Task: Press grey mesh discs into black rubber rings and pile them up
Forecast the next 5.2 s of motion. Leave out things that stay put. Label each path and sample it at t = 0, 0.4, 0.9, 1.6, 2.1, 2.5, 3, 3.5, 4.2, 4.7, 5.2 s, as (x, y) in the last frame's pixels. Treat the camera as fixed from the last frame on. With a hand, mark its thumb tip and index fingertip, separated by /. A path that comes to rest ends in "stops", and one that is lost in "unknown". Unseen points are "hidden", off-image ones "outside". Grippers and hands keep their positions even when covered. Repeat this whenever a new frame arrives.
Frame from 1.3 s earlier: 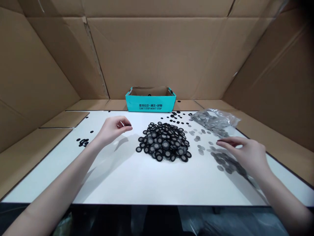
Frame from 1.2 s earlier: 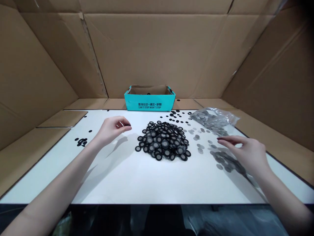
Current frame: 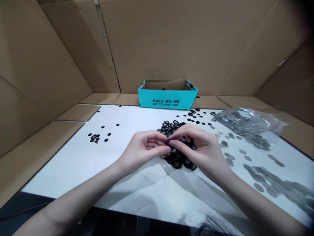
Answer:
black rubber ring: (168, 143) (173, 147) (174, 150) (173, 147) (172, 149) (169, 152) (172, 144) (169, 148) (169, 148) (171, 145) (170, 149)
grey mesh disc: (169, 141) (173, 146) (174, 149) (173, 146) (171, 149) (169, 151) (172, 144) (169, 148) (169, 148) (171, 145) (170, 149)
left hand: (172, 150)/(171, 144) (176, 148)/(175, 146) (178, 152)/(175, 151) (172, 149)/(171, 150) (170, 152)/(167, 154) (165, 155)/(167, 156) (171, 146)/(170, 147) (169, 151)/(167, 152) (168, 151)/(168, 153) (171, 147)/(170, 151) (168, 152)/(166, 156)
right hand: (172, 140)/(171, 142) (177, 146)/(174, 149) (176, 150)/(175, 152) (177, 148)/(179, 155) (176, 148)/(180, 156) (172, 151)/(175, 156) (176, 146)/(177, 152) (173, 149)/(174, 154) (174, 149)/(175, 153) (174, 147)/(175, 153) (175, 150)/(178, 159)

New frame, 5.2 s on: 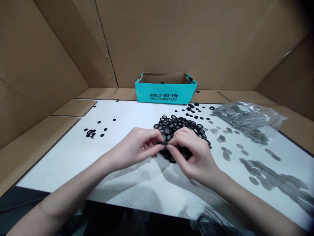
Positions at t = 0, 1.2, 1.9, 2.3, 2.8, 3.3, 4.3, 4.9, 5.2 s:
left hand: (163, 147)/(161, 150) (161, 150)/(159, 151) (164, 149)/(161, 150) (173, 156)/(172, 142) (170, 149)/(172, 139) (166, 145)/(163, 146) (175, 157)/(174, 146) (168, 147)/(178, 145) (167, 145)/(162, 152)
right hand: (170, 144)/(173, 154) (167, 145)/(170, 152) (169, 144)/(173, 152) (171, 139)/(177, 149) (171, 139)/(173, 147) (171, 142)/(171, 149) (171, 142)/(167, 149) (165, 145)/(168, 153) (168, 140)/(168, 143)

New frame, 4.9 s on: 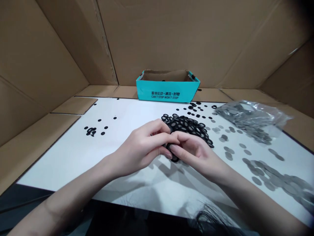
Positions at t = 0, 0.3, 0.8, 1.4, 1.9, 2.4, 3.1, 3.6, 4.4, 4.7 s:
black rubber ring: (169, 146) (171, 139) (171, 145) (169, 146) (170, 143) (178, 131) hidden hidden hidden hidden
black rubber ring: hidden hidden hidden hidden hidden hidden (91, 129) (126, 107) (138, 118) (139, 118)
grey mesh disc: hidden hidden hidden hidden hidden hidden hidden hidden (260, 160) (275, 152)
left hand: (170, 146)/(181, 145) (169, 144)/(164, 151) (170, 144)/(164, 148) (167, 145)/(162, 154) (168, 144)/(160, 153) (142, 118)/(140, 126) (94, 130)/(92, 128) (127, 109)/(123, 107) (140, 119)/(136, 120) (140, 120)/(137, 120)
right hand: (168, 144)/(170, 152) (171, 139)/(171, 142) (171, 146)/(172, 150) (171, 149)/(171, 151) (171, 145)/(172, 148) (179, 133)/(179, 132) (203, 118)/(203, 126) unknown

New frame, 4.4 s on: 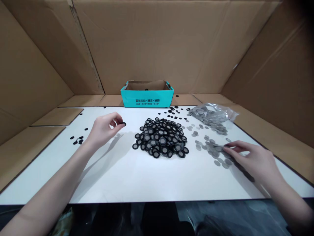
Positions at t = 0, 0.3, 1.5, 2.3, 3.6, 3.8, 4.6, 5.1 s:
black rubber ring: (124, 124) (124, 124) (137, 131) (145, 135) (146, 140) stops
grey mesh disc: (221, 148) (229, 141) (149, 134) (146, 134) (146, 139) stops
left hand: (125, 124)/(121, 125) (125, 125)/(122, 125) (139, 134)/(137, 132) (146, 134)/(144, 138) (142, 140)/(144, 142) stops
right hand: (225, 148)/(226, 149) (233, 146)/(234, 145) (150, 132)/(154, 133) (147, 135)/(149, 139) (151, 141)/(154, 144) (151, 141)/(154, 145) (150, 138)/(154, 144) (149, 139)/(151, 143)

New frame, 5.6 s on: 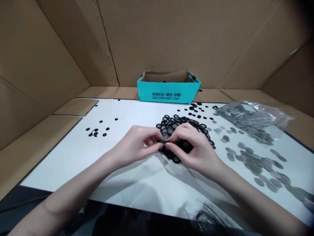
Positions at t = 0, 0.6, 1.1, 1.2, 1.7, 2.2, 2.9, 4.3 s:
left hand: (161, 144)/(162, 146) (162, 144)/(164, 148) (165, 141)/(165, 143) (163, 143)/(164, 145) (164, 142)/(164, 146) (171, 150)/(171, 137) (170, 145)/(170, 137) (167, 145)/(176, 140)
right hand: (168, 142)/(172, 148) (171, 141)/(176, 149) (172, 140)/(176, 147) (172, 141)/(177, 149) (171, 141)/(175, 148) (170, 137)/(175, 145) (171, 139)/(174, 141) (166, 144)/(169, 147)

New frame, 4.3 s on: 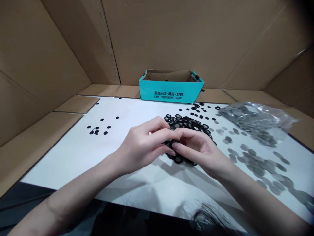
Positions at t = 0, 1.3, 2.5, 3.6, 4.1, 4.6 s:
handful of black rubber rings: hidden hidden hidden (135, 68) (122, 111) (119, 114)
left hand: (170, 144)/(180, 140) (171, 73)/(171, 69) unknown
right hand: (170, 143)/(172, 147) (184, 124)/(179, 124) (184, 124)/(179, 122) (183, 124)/(179, 124) (183, 124)/(178, 124) (213, 138)/(207, 133)

